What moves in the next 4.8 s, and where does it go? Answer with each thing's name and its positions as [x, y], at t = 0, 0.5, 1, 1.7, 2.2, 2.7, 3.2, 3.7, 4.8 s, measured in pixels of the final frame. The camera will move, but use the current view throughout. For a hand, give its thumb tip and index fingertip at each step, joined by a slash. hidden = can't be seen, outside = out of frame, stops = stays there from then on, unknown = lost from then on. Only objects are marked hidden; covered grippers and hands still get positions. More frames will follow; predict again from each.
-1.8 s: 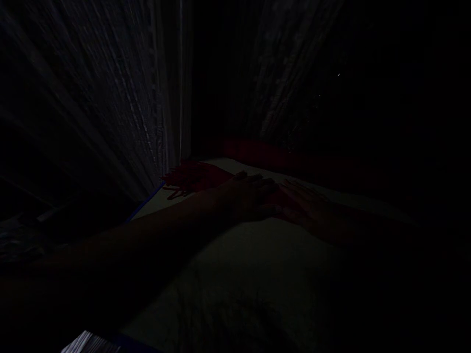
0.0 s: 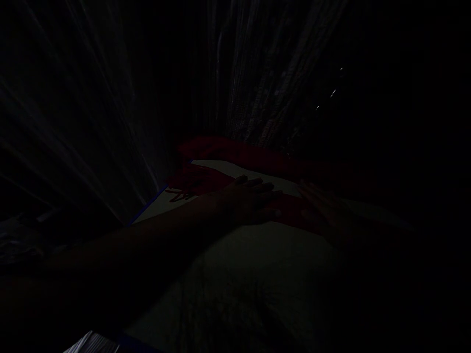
right hand: [298, 212]/[294, 191] [294, 216]/[287, 195] [295, 215]/[289, 192] [298, 212]/[293, 190] [294, 216]/[289, 195] [293, 217]/[285, 197] [293, 221]/[284, 204] [316, 204]/[309, 194] unknown

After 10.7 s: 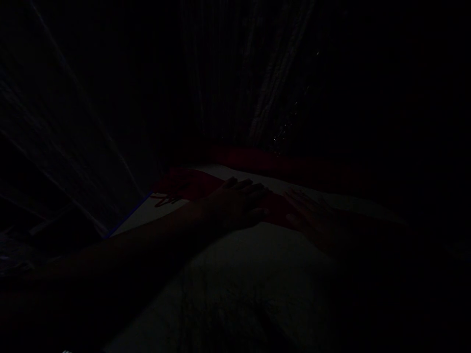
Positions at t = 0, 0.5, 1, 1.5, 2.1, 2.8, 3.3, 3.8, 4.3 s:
left hand: [270, 213]/[270, 190] [269, 213]/[270, 190] [272, 218]/[279, 201] [271, 218]/[279, 211] [267, 207]/[270, 205] [268, 209]/[266, 191] [252, 213]/[259, 195] unknown
right hand: [289, 217]/[284, 195] [285, 218]/[280, 195] [284, 218]/[280, 195] [284, 221]/[276, 201] [287, 217]/[277, 209] [289, 218]/[289, 195] stops

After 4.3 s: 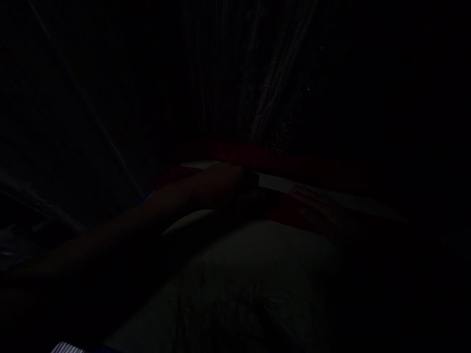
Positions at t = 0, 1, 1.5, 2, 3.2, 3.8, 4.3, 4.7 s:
right hand: [296, 212]/[288, 193] [288, 214]/[285, 193] [287, 212]/[282, 191] [287, 211]/[283, 191] [283, 215]/[279, 193] [282, 213]/[276, 190] [283, 214]/[279, 193] [284, 217]/[279, 195]

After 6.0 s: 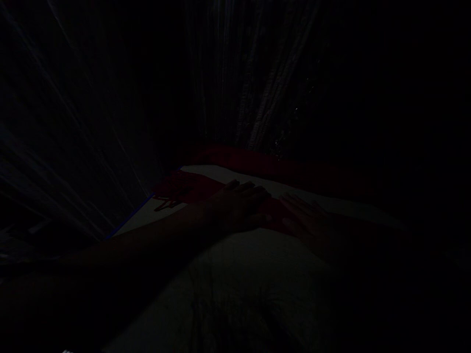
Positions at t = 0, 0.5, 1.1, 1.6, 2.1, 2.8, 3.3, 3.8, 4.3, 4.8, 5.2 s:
red cloth garment: [268, 213] [268, 213] [268, 213] [268, 213] [268, 213] [268, 213] [268, 213] [268, 213] [268, 213] [268, 213] [252, 208]
left hand: [273, 221]/[270, 193] [273, 221]/[270, 193] [276, 219]/[280, 199] [270, 216]/[269, 192] stops
right hand: [284, 222]/[279, 200] [286, 221]/[278, 197] [286, 222]/[280, 200] [288, 218]/[284, 196] [287, 219]/[282, 198] [288, 218]/[284, 196] [284, 221]/[280, 200] [285, 221]/[281, 200] [287, 216]/[284, 192] [280, 221]/[277, 199] [279, 221]/[275, 200]

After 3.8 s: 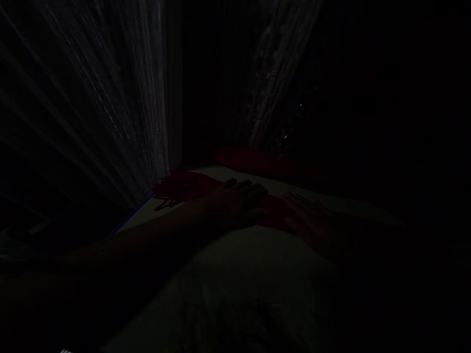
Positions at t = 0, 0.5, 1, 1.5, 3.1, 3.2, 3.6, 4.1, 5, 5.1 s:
red cloth garment: [267, 212] [267, 212] [267, 212] [254, 206] [268, 206] [269, 206] [275, 208] stops
right hand: [286, 220]/[281, 199] [287, 215]/[285, 191] [281, 220]/[277, 199] [279, 220]/[275, 199] [302, 195]/[302, 200] [302, 195]/[301, 200] [303, 197]/[300, 199] [299, 219]/[293, 198] [285, 218]/[280, 195] [281, 218]/[277, 194]

